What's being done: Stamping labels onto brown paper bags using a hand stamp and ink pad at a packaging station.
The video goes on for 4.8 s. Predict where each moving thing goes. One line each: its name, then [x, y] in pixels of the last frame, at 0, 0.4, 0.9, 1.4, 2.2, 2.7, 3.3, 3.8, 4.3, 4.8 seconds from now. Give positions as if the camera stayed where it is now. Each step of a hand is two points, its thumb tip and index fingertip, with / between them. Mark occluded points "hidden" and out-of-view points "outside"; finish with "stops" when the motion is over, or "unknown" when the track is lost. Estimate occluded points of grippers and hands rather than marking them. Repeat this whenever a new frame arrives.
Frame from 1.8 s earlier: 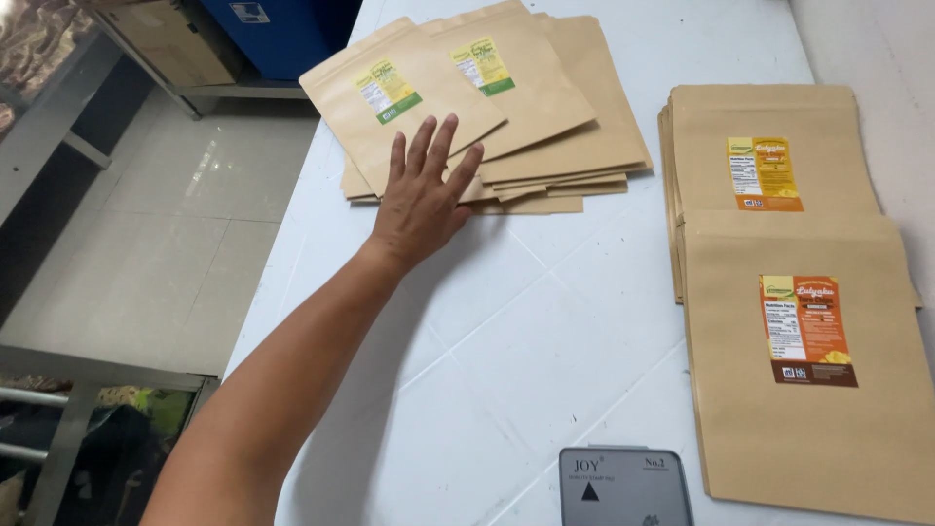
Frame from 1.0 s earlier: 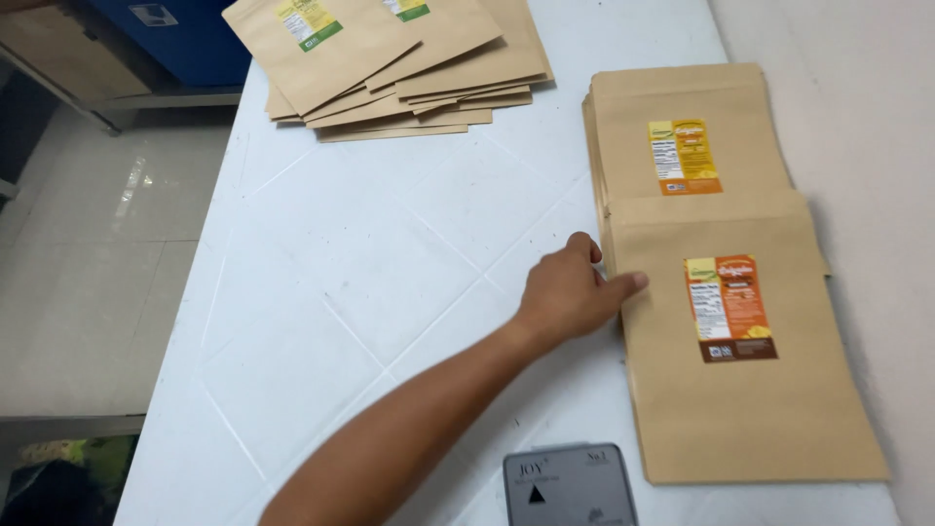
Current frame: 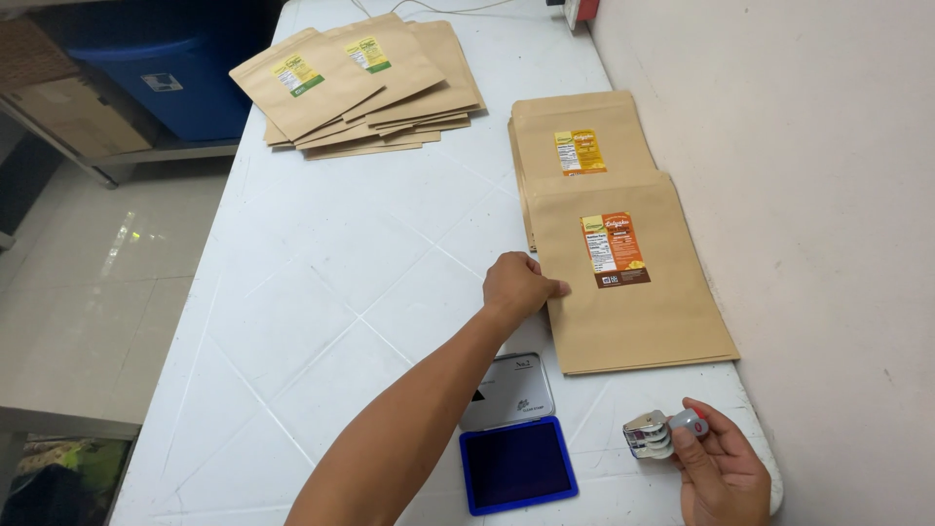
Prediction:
hand stamp with grey and red handle: [665, 431] [668, 430] [670, 430] [511, 449] [537, 439] [363, 422] [276, 420] stops
brown paper bag with orange label: [625, 270] [633, 264] [354, 264] [291, 414] [337, 413] [326, 415] [339, 409] stops
left hand: [564, 293]/[532, 279] [572, 272]/[567, 265] [259, 316]/[259, 285] [205, 453]/[202, 422] [254, 463]/[228, 470] outside/[299, 490] outside/[321, 487] outside/[319, 487] outside/[319, 487] outside/[320, 486]
right hand: [680, 434]/[691, 403] [685, 432]/[694, 402] [682, 430]/[696, 403] [520, 462]/[524, 426] [540, 447]/[547, 413] [374, 429]/[367, 391] [293, 423]/[269, 395] stops

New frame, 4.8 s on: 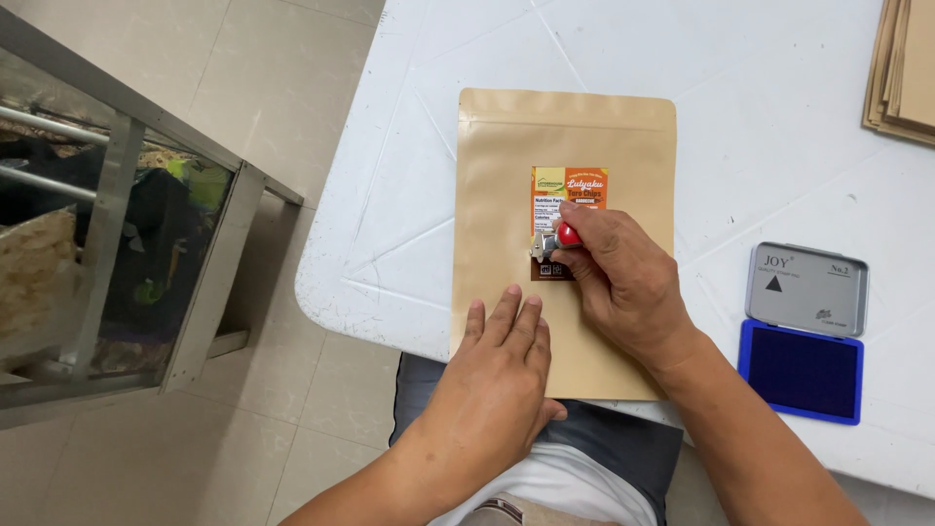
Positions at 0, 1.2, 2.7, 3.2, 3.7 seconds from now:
hand stamp with grey and red handle: [557, 240] [897, 410] [652, 471] [670, 494] [673, 493]
brown paper bag with orange label: [565, 241] [565, 241] [572, 247] [580, 253] [580, 256]
left hand: [566, 412]/[544, 321] [551, 400]/[537, 329] [554, 403]/[546, 326] [567, 411]/[546, 329] [570, 414]/[542, 349]
right hand: [562, 249]/[564, 211] [919, 422]/outside [672, 476]/[687, 386] [697, 500]/[711, 385] [699, 498]/[715, 382]

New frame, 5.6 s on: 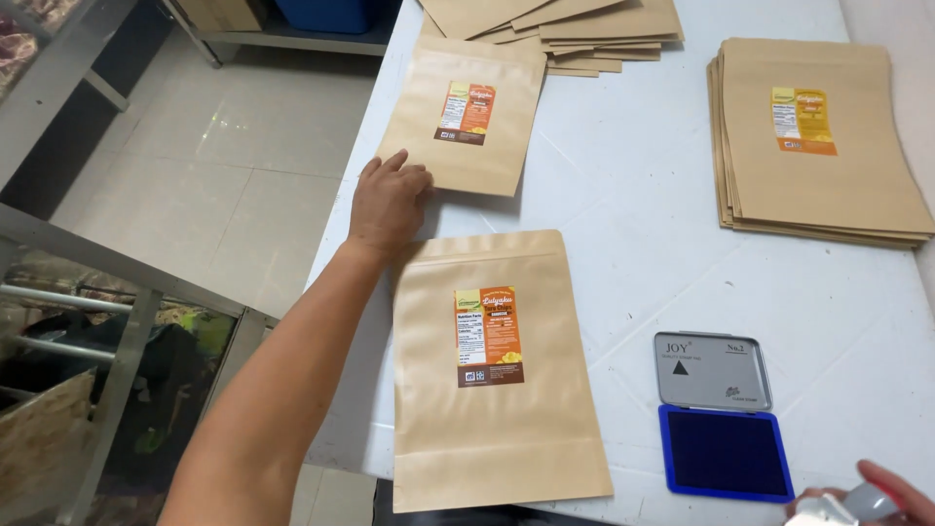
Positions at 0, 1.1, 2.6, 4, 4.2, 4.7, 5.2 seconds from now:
hand stamp with grey and red handle: [844, 510] [691, 403] [457, 357] [782, 483] [851, 492] [881, 488] [868, 496]
brown paper bag with orange label: [465, 115] [448, 159] stops
brown paper bag with orange label: [494, 365] [494, 365] [494, 365] [490, 348] [481, 364] [458, 54] [563, 110]
left hand: [433, 192]/[428, 193] [487, 514]/[479, 455] [489, 525]/[476, 455] [445, 486]/[461, 488] [445, 498]/[429, 508] [392, 88]/[417, 74] [511, 179]/[529, 182]
right hand: outside/[875, 470] [690, 415]/[711, 377] [470, 364]/[458, 336] [801, 498]/[828, 453] [876, 499]/[900, 467] [913, 498]/[916, 459] [899, 466]/[857, 461]

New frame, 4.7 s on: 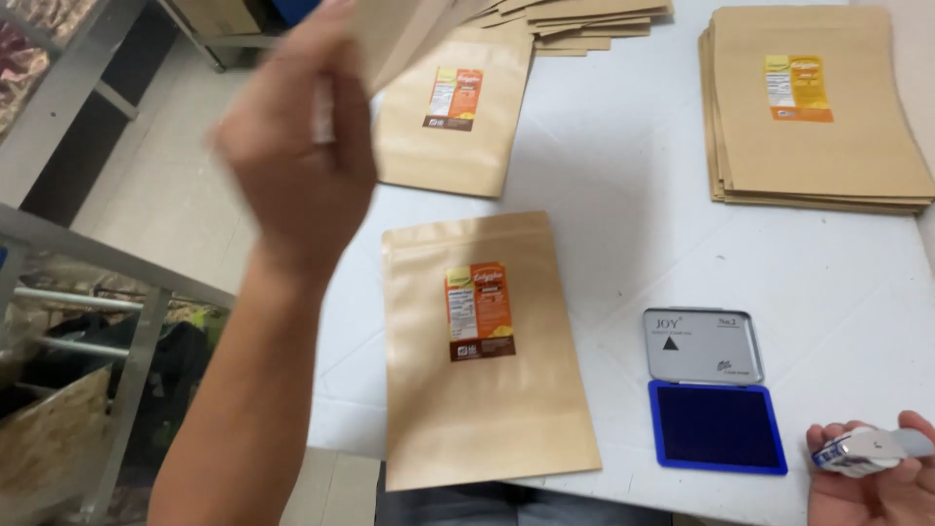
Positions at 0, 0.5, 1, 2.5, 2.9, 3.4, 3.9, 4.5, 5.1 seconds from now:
hand stamp with grey and red handle: [871, 449] [865, 460] [756, 410] [451, 325] [450, 326] [446, 327] [529, 310] [834, 451] [853, 442]
brown paper bag with orange label: [409, 29] [546, 86] [540, 148] stops
brown paper bag with orange label: [484, 343] [484, 343] [484, 343] [484, 343] [484, 343] [484, 343] [484, 343] [480, 336] [477, 322]
left hand: [336, 65]/[359, 49] [495, 159]/[514, 162] [470, 368]/[487, 339] [494, 486]/[485, 425] [492, 486]/[484, 426] [499, 500]/[484, 425] [494, 490]/[478, 420] [473, 487]/[457, 464] [433, 451]/[463, 450]
right hand: [901, 457]/[908, 420] [896, 429]/[854, 426] [759, 429]/[790, 389] [463, 330]/[450, 300] [463, 331]/[449, 302] [458, 332]/[444, 305] [539, 324]/[547, 285] [858, 460]/[881, 420] [882, 448]/[882, 423]

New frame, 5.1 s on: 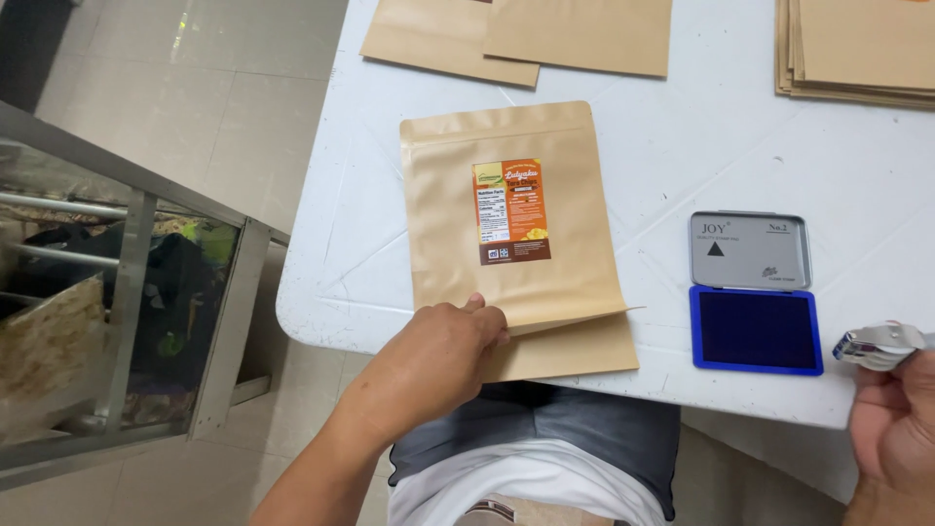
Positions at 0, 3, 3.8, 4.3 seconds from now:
hand stamp with grey and red handle: [887, 345] [821, 314] [782, 326] [577, 252]
brown paper bag with orange label: [511, 219] outside stops
brown paper bag with orange label: [567, 352] [522, 247] [520, 249] [513, 243]
left hand: [467, 348]/[497, 349] [501, 380]/[487, 291] [493, 403]/[486, 319] [495, 385]/[486, 333]
right hand: [920, 349]/[921, 326] [833, 259]/[867, 225] [792, 328]/[817, 299] [587, 266]/[594, 219]

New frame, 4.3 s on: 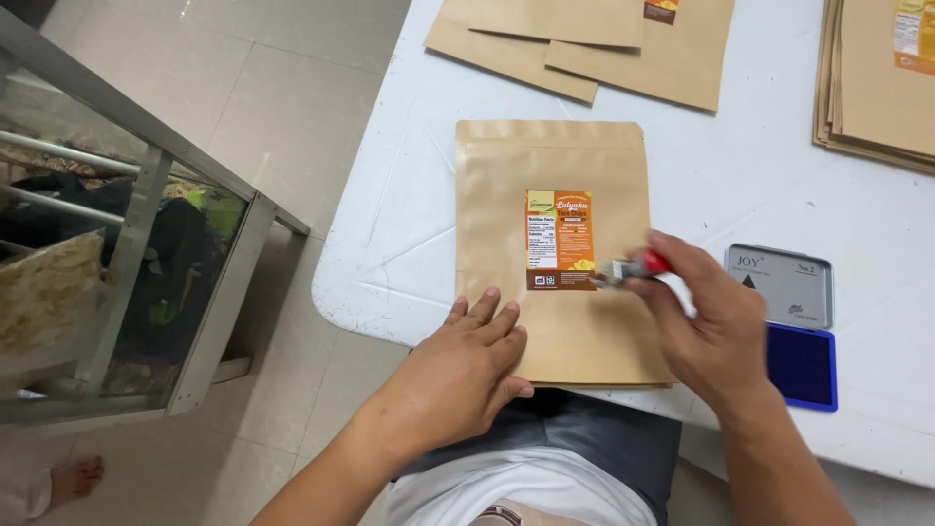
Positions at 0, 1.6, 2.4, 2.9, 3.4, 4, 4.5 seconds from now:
hand stamp with grey and red handle: [631, 269] [542, 248] [903, 355] hidden hidden [844, 350] [820, 327]
brown paper bag with orange label: [557, 253] [547, 241] [581, 220] outside outside [667, 24] [667, 24]
left hand: [528, 391]/[520, 338] [528, 391]/[518, 330] [474, 324]/[505, 301] outside [639, 33]/outside [546, 385]/[547, 314] [529, 398]/[537, 336]
right hand: [638, 284]/[656, 239] [553, 256]/[549, 226] [934, 364]/[934, 340] unknown

